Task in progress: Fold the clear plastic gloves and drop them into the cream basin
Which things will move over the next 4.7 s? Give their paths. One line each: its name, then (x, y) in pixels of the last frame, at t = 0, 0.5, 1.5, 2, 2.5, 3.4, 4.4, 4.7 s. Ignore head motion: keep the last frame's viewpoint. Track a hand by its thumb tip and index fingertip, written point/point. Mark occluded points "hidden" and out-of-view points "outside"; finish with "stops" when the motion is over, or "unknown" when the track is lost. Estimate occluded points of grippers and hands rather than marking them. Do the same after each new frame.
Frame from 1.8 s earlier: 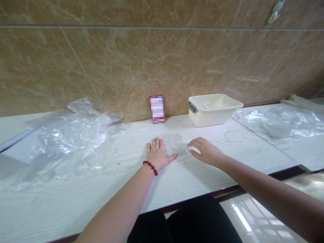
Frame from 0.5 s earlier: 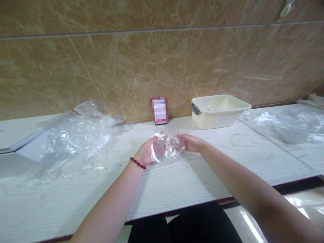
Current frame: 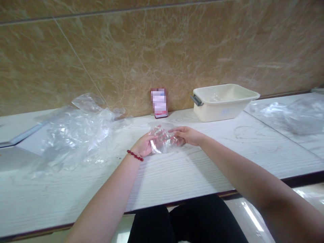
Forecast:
clear plastic glove: (164, 139) (167, 139) (168, 133) (167, 131) stops
right hand: (174, 134)/(169, 132) (176, 132)/(177, 133) (177, 128)/(181, 122) (178, 123)/(174, 127) (178, 124)/(173, 122) (177, 126)/(172, 128) (174, 134)/(170, 128) (174, 131)/(171, 129)

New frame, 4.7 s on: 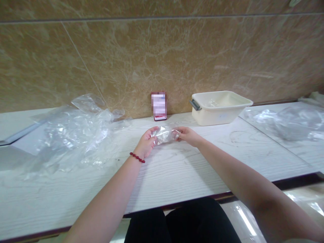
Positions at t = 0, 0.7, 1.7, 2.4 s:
clear plastic glove: (165, 136) (171, 137) (167, 132) (170, 129)
left hand: (159, 138)/(159, 128) (163, 143)/(164, 134) unknown
right hand: (173, 134)/(170, 132) (180, 127)/(178, 124) (179, 126)/(178, 127) (173, 128)/(174, 129)

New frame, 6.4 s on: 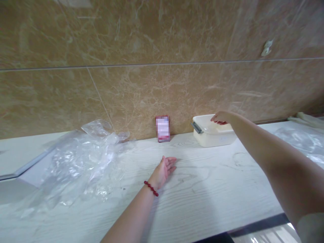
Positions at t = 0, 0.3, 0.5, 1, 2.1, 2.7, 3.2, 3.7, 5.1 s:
clear plastic glove: hidden hidden hidden hidden hidden hidden (79, 162) (74, 158) (159, 169)
left hand: (164, 157)/(175, 160) (165, 157)/(175, 160) (166, 156)/(175, 161) (172, 161)/(178, 162) (94, 155)/(88, 153) (108, 162)/(109, 163) (76, 136)/(75, 139) (66, 126)/(70, 124) (146, 140)/(147, 139)

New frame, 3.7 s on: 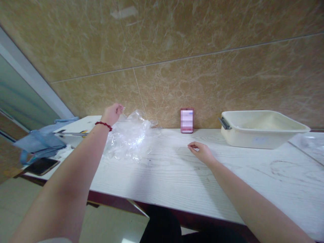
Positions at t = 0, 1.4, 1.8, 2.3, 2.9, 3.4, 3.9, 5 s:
clear plastic glove: (123, 130) (177, 150) (182, 154) (183, 157) (184, 150) (188, 133) (187, 147) (191, 158)
left hand: (120, 108)/(122, 107) (170, 126)/(170, 126) (195, 166)/(192, 148) (183, 143)/(182, 146) (176, 129)/(174, 131) (177, 115)/(178, 116) (177, 134)/(179, 133) (195, 168)/(194, 156)
right hand: (190, 148)/(188, 147) (187, 149)/(187, 140) (192, 144)/(194, 136) (191, 146)/(193, 133) (195, 127)/(198, 128) (198, 113)/(199, 113) (202, 138)/(200, 137) (195, 158)/(193, 153)

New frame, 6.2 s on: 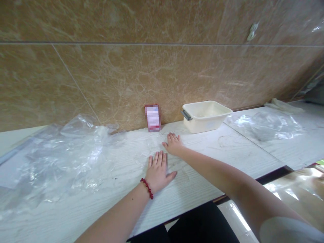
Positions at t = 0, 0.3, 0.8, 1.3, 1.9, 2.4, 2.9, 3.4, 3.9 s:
clear plastic glove: (163, 154) (163, 154) (159, 154) (156, 156) (154, 157) (158, 158) (153, 159) stops
right hand: (163, 143)/(167, 135) (158, 142)/(158, 136) (146, 149)/(145, 142) (156, 143)/(159, 135) (163, 147)/(169, 137) (144, 176)/(146, 159) (158, 155)/(154, 152) (158, 160)/(153, 161) (157, 161)/(153, 161)

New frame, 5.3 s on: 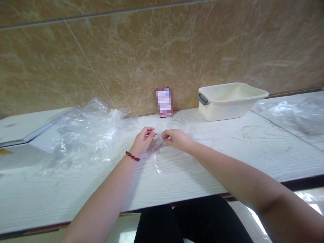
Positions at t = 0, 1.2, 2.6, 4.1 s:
clear plastic glove: (163, 144) (164, 144) (165, 144) (172, 139)
right hand: (167, 140)/(162, 138) (174, 142)/(167, 146) (173, 147)/(168, 142) (192, 126)/(192, 129)

